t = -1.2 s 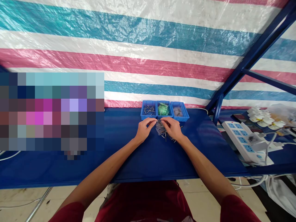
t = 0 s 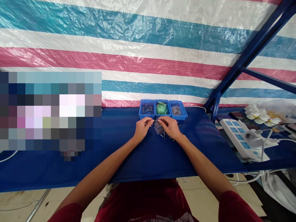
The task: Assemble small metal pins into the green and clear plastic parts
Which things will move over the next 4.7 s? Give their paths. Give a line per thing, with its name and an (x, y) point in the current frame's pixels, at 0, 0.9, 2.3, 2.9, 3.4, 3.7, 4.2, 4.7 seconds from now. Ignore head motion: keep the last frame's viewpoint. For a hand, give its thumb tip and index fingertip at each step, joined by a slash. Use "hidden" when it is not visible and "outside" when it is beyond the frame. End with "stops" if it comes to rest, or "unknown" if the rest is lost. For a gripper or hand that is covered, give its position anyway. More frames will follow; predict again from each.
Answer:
small metal pins: (154, 120) (154, 122) (149, 112) hidden hidden hidden hidden hidden
left hand: (153, 121)/(152, 123) (154, 121)/(153, 126) (150, 114)/(151, 111) (156, 127)/(157, 124) (155, 127)/(157, 123) (155, 125)/(156, 122) (155, 125)/(156, 123) (154, 122)/(152, 116)
right hand: (159, 121)/(157, 121) (160, 121)/(159, 124) (162, 119)/(160, 120) (160, 125)/(163, 123) (164, 126)/(161, 123) (161, 125)/(160, 122) (160, 126)/(159, 123) (160, 121)/(157, 121)

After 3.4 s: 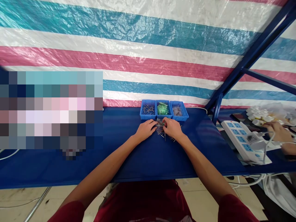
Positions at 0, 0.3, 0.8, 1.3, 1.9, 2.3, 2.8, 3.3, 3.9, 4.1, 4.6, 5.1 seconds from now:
left hand: (156, 127)/(158, 124) (156, 126)/(157, 123) (156, 126)/(157, 123) (155, 122)/(154, 116) (156, 122)/(155, 124) (154, 119)/(154, 118) (63, 118)/(48, 114) (149, 120)/(150, 117) (160, 120)/(159, 118) (161, 119)/(159, 114) (158, 120)/(158, 122) (158, 121)/(157, 122)
right hand: (165, 126)/(163, 123) (162, 126)/(161, 122) (161, 126)/(160, 124) (161, 121)/(158, 122) (161, 122)/(157, 121) (160, 123)/(156, 122) (161, 122)/(158, 121) (160, 122)/(159, 122) (164, 120)/(160, 115) (164, 121)/(160, 118) (161, 121)/(160, 121) (161, 120)/(160, 122)

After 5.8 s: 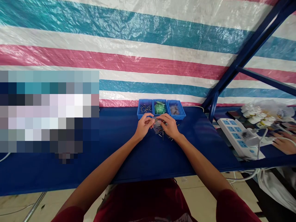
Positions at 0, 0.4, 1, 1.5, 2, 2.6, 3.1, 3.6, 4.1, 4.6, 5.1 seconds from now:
clear plastic part: (155, 120) (157, 118) (156, 119) (155, 120) (173, 108) hidden hidden hidden hidden hidden hidden
left hand: (155, 119)/(154, 117) (155, 121)/(155, 122) (155, 121)/(155, 121) (153, 119)/(152, 117) (155, 124)/(155, 125) (158, 134)/(158, 134) (159, 132)/(159, 135) (155, 123)/(156, 124) (153, 120)/(152, 120) (153, 120)/(153, 123) (152, 119)/(151, 127)
right hand: (160, 120)/(155, 119) (160, 119)/(158, 117) (159, 120)/(157, 120) (159, 120)/(156, 119) (174, 112)/(174, 106) (164, 118)/(164, 121) (163, 120)/(163, 122) (161, 119)/(161, 122) (157, 123)/(157, 123) (159, 120)/(158, 121) (158, 122)/(157, 121)

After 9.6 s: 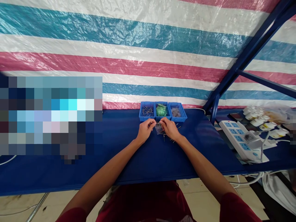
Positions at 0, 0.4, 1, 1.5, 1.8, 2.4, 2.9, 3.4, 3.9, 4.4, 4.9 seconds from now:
left hand: (156, 123)/(156, 124) (157, 124)/(156, 125) (156, 123)/(155, 126) (155, 122)/(155, 127) (154, 121)/(154, 128) (152, 120)/(155, 121) (155, 122)/(154, 122) (156, 123)/(155, 122) (154, 121)/(151, 128) (155, 122)/(150, 133) (156, 123)/(155, 127)
right hand: (160, 122)/(160, 125) (160, 121)/(161, 127) (160, 122)/(160, 126) (159, 123)/(158, 122) (160, 122)/(159, 125) (160, 121)/(161, 126) (158, 125)/(157, 125) (160, 122)/(160, 124) (158, 125)/(157, 124) (157, 125)/(157, 128) (160, 122)/(162, 131)

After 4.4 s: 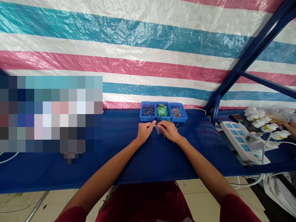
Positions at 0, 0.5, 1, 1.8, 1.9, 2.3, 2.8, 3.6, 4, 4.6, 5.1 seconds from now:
left hand: (155, 122)/(151, 133) (156, 124)/(155, 127) (154, 121)/(150, 132) (155, 122)/(153, 128) (155, 122)/(154, 125) (156, 123)/(156, 124) (154, 121)/(152, 127) (158, 124)/(156, 124) (155, 121)/(153, 128) (155, 122)/(155, 126) (155, 121)/(152, 130)
right hand: (158, 126)/(157, 128) (160, 122)/(163, 131) (159, 125)/(158, 127) (159, 125)/(159, 126) (159, 124)/(159, 126) (161, 123)/(161, 127) (159, 125)/(158, 126) (162, 121)/(162, 125) (158, 125)/(158, 125) (160, 123)/(160, 127) (160, 123)/(159, 126)

